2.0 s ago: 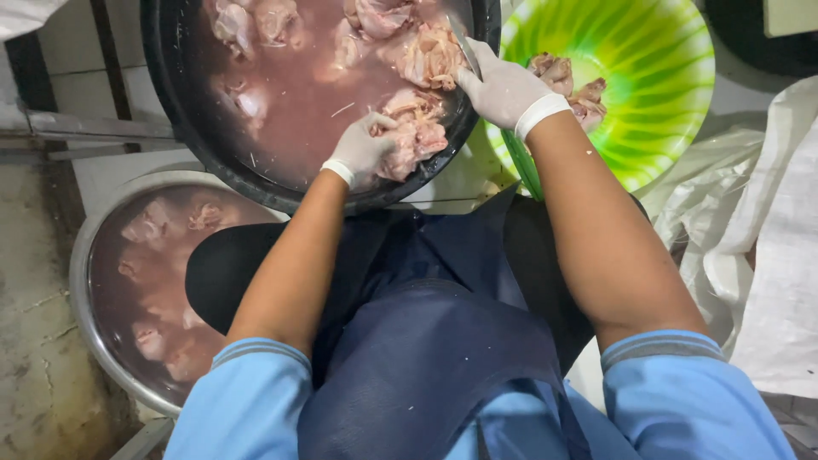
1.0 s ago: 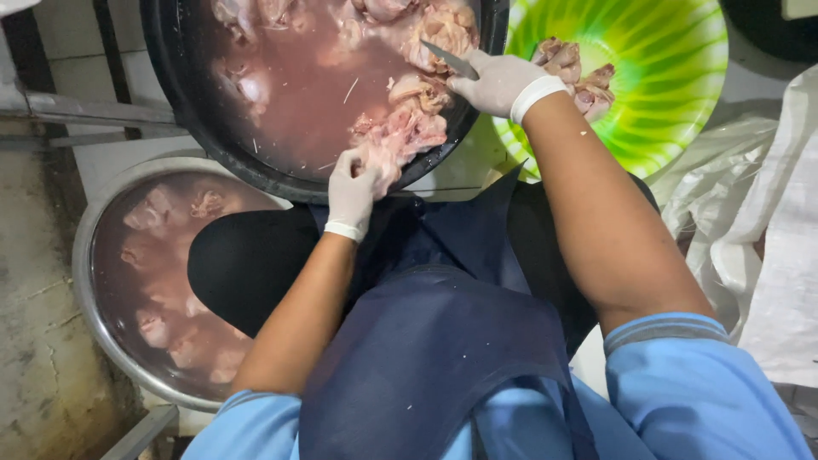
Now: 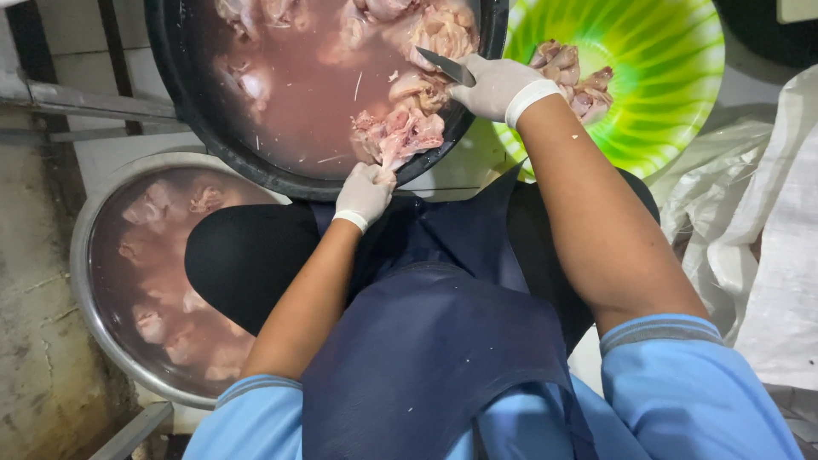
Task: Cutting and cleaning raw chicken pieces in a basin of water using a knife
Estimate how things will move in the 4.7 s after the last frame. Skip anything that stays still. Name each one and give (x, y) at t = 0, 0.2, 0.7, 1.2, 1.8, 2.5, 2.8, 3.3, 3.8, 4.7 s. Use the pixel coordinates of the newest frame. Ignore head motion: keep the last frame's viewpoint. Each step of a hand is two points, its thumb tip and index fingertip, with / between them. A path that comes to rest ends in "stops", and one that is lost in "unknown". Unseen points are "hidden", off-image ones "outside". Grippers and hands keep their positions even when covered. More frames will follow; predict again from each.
green-handled knife: (460, 74) (461, 77) (465, 77) (462, 77) (444, 94) (443, 69) (446, 86) (450, 115) (440, 113) (413, 107)
large raw chicken piece: (401, 134) (400, 136) (405, 134) (401, 136) (398, 141) (389, 125) (383, 123) (380, 123) (387, 120) (401, 131)
small chicken bone piece: hidden hidden hidden (394, 201) (389, 175) (398, 79) (367, 81) (354, 90) (360, 91) (409, 92)
left hand: (391, 184)/(386, 192) (377, 199)/(388, 195) (391, 192)/(391, 190) (401, 180)/(403, 177) (381, 159)/(388, 153) (356, 82)/(369, 75) (384, 100)/(371, 59) (373, 107)/(364, 72) (378, 102)/(364, 80) (382, 104)/(385, 99)
right hand: (453, 89)/(464, 71) (450, 89)/(465, 68) (453, 92)/(469, 70) (450, 94)/(465, 80) (431, 107)/(436, 94) (412, 97)/(405, 65) (411, 90)/(374, 65) (416, 55)/(395, 73) (415, 82)/(394, 61) (418, 114)/(414, 100)

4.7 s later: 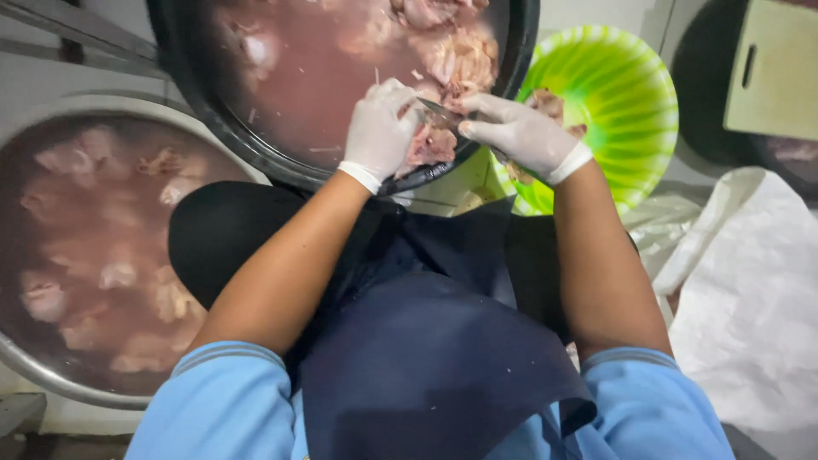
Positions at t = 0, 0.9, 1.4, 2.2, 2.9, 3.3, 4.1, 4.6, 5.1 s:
green-handled knife: (455, 121) (497, 118) (434, 136) (437, 130) (457, 104) (451, 108) (452, 101) (463, 93) (580, 22)
large raw chicken piece: (432, 141) (428, 142) (411, 145) (412, 141) (419, 127) (416, 125) (412, 121) (422, 118) (471, 56)
small chicken bone piece: (450, 105) (534, 156) hidden hidden hidden hidden hidden hidden hidden
left hand: (416, 108)/(418, 104) (399, 159)/(414, 140) (416, 164)/(385, 122) (415, 166)/(394, 117) (418, 133)/(382, 121) (417, 152)/(394, 127) (416, 134)/(387, 121) (417, 105)/(399, 115) (438, 60)/(419, 59)
right hand: (462, 130)/(454, 113) (504, 127)/(502, 122) (433, 161)/(444, 136) (431, 149)/(443, 134) (443, 119)/(454, 116) (438, 122)/(452, 108) (432, 125)/(454, 112) (454, 110)/(469, 91) (561, 38)/(555, 15)

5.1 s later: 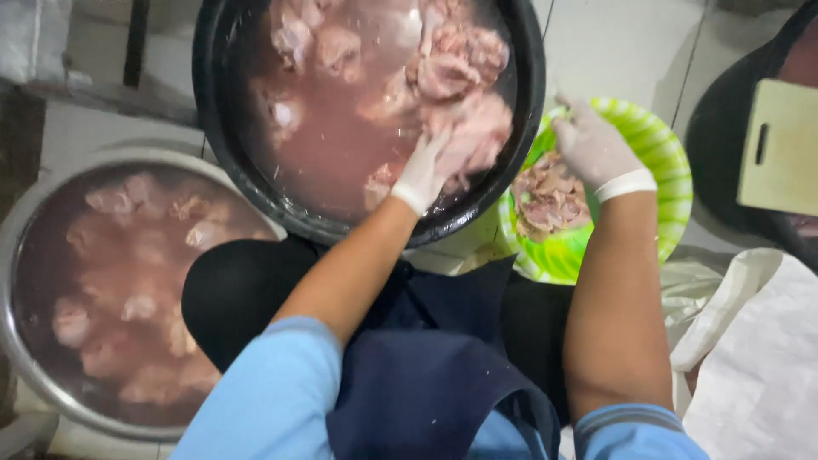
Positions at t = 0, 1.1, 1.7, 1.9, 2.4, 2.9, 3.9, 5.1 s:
green-handled knife: (566, 112) (549, 99) (549, 100) (490, 112) (487, 141) (479, 146) (482, 150) (476, 197)
large raw chicken piece: (470, 130) (517, 80) stops
large raw chicken piece: (381, 185) (396, 191) (399, 192) (437, 182) (433, 153) (453, 165) (456, 162) (424, 157)
left hand: (442, 130)/(427, 126) (405, 196)/(384, 172) (390, 185)/(379, 181) (409, 175)/(402, 164) (399, 138)/(396, 128) (461, 171)/(433, 141) (453, 176)/(439, 140) (412, 125)/(413, 144)
right hand: (547, 127)/(545, 104) (542, 110)/(536, 105) (539, 104)/(541, 78) (495, 134)/(486, 125) (450, 160)/(454, 138) (464, 176)/(478, 149) (456, 170)/(478, 154) (444, 180)/(448, 157)

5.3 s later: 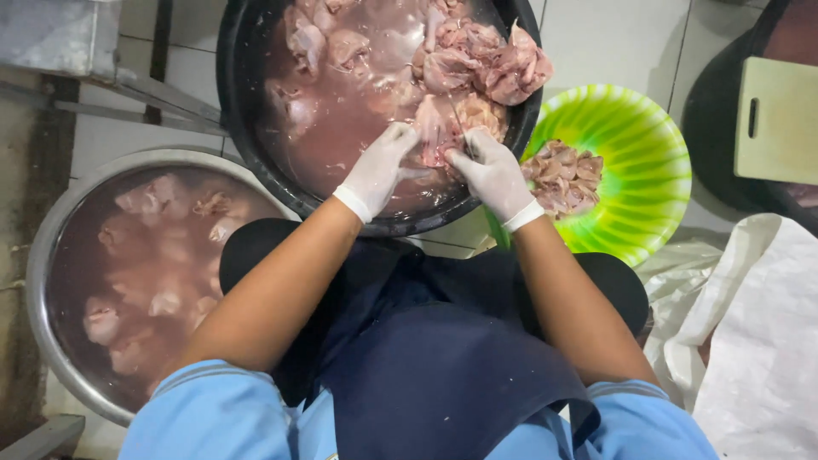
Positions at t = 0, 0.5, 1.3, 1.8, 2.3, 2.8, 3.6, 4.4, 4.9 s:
green-handled knife: (469, 153) (495, 212) (473, 194) (432, 126) (506, 143) (472, 167) (593, 148) (597, 110) (591, 106)
large raw chicken piece: (437, 132) (429, 132) (421, 132) (422, 141) (463, 147) (474, 148) stops
small chicken bone piece: hidden (400, 119) (396, 120) (405, 131) (405, 135) (421, 135) (592, 144) hidden hidden
left hand: (419, 123)/(421, 134) (421, 141)/(410, 121) (422, 142)/(409, 113) (436, 152)/(422, 127) (409, 158)/(405, 141) (426, 138)/(427, 113) (424, 188)/(419, 166) (394, 172)/(385, 176) (384, 169)/(385, 155)
right hand: (455, 150)/(459, 149) (474, 130)/(464, 108) (449, 138)/(435, 105) (434, 137)/(434, 118) (503, 101)/(505, 125) (478, 134)/(465, 185) (596, 156)/(595, 146) (604, 116)/(596, 133) (598, 108)/(593, 131)

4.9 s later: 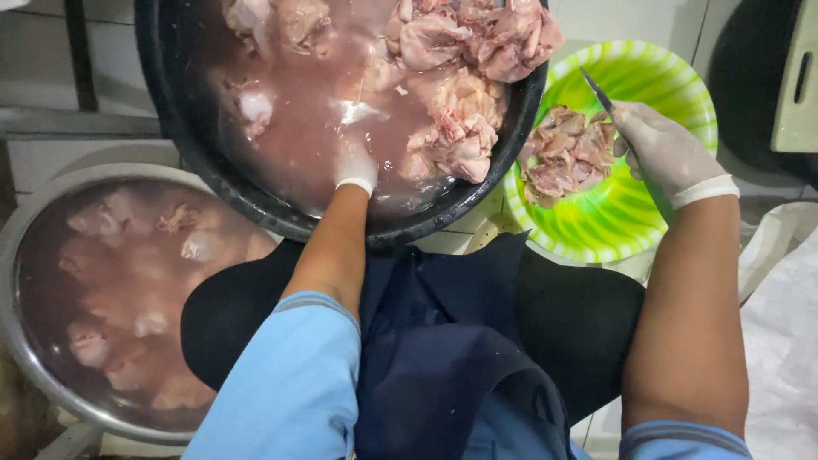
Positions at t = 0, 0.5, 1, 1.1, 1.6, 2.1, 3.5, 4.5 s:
green-handled knife: (606, 103) (618, 130) (627, 127) (622, 124) (606, 111) (571, 164) (416, 279) (439, 339)
raw chicken piece with skin: hidden (369, 150) (437, 49) (455, 10) outside stops
left hand: (363, 162)/(363, 144) (347, 149)/(356, 154) (418, 32)/(452, 37) outside (414, 123)/(401, 59) (344, 188)/(307, 114) (386, 198)/(379, 200) (388, 191)/(375, 182)
right hand: (615, 108)/(607, 133) (618, 117)/(605, 115) (620, 116)/(609, 125) (615, 118)/(605, 115) (606, 112)/(593, 110) (562, 136)/(567, 135) (386, 259)/(393, 245) (392, 242)/(401, 256)

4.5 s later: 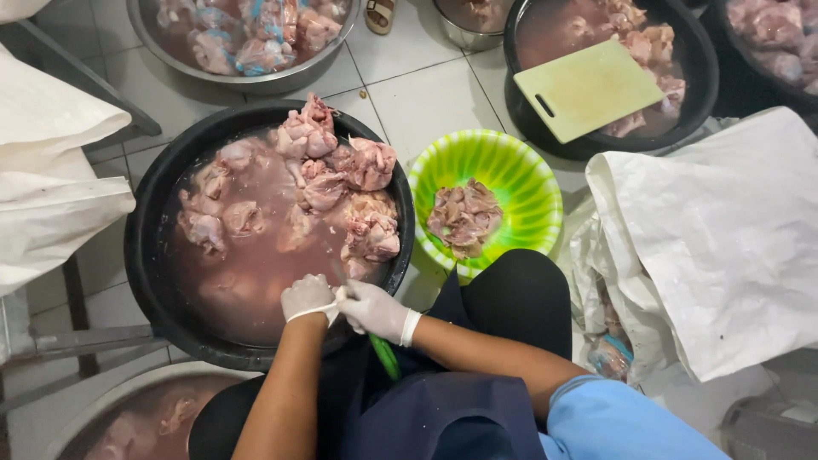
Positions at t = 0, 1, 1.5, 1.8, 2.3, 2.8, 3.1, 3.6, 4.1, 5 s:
green-handled knife: (360, 313) (439, 233) (377, 232) (410, 237) (417, 273) (365, 200) stops
white latex glove: hidden (377, 216) (352, 246) (217, 282) (91, 320) outside stops
white latex glove: hidden hidden hidden hidden hidden hidden hidden (345, 221) (323, 259) (79, 315)
left hand: (331, 288)/(322, 289) (331, 234)/(334, 223) (350, 277)/(345, 258) (220, 300)/(202, 286) outside (290, 266)/(290, 272) (329, 266)/(315, 259) (328, 264)/(324, 265) (299, 250)/(296, 249) (73, 315)/(73, 321)
right hand: (334, 303)/(343, 309) (408, 191)/(415, 184) (363, 233)/(362, 236) (393, 239)/(382, 244) (382, 243)/(381, 222) (355, 211)/(364, 187) (314, 205)/(311, 184) (333, 187)/(329, 179) (306, 226)/(295, 215) (414, 218)/(396, 212)

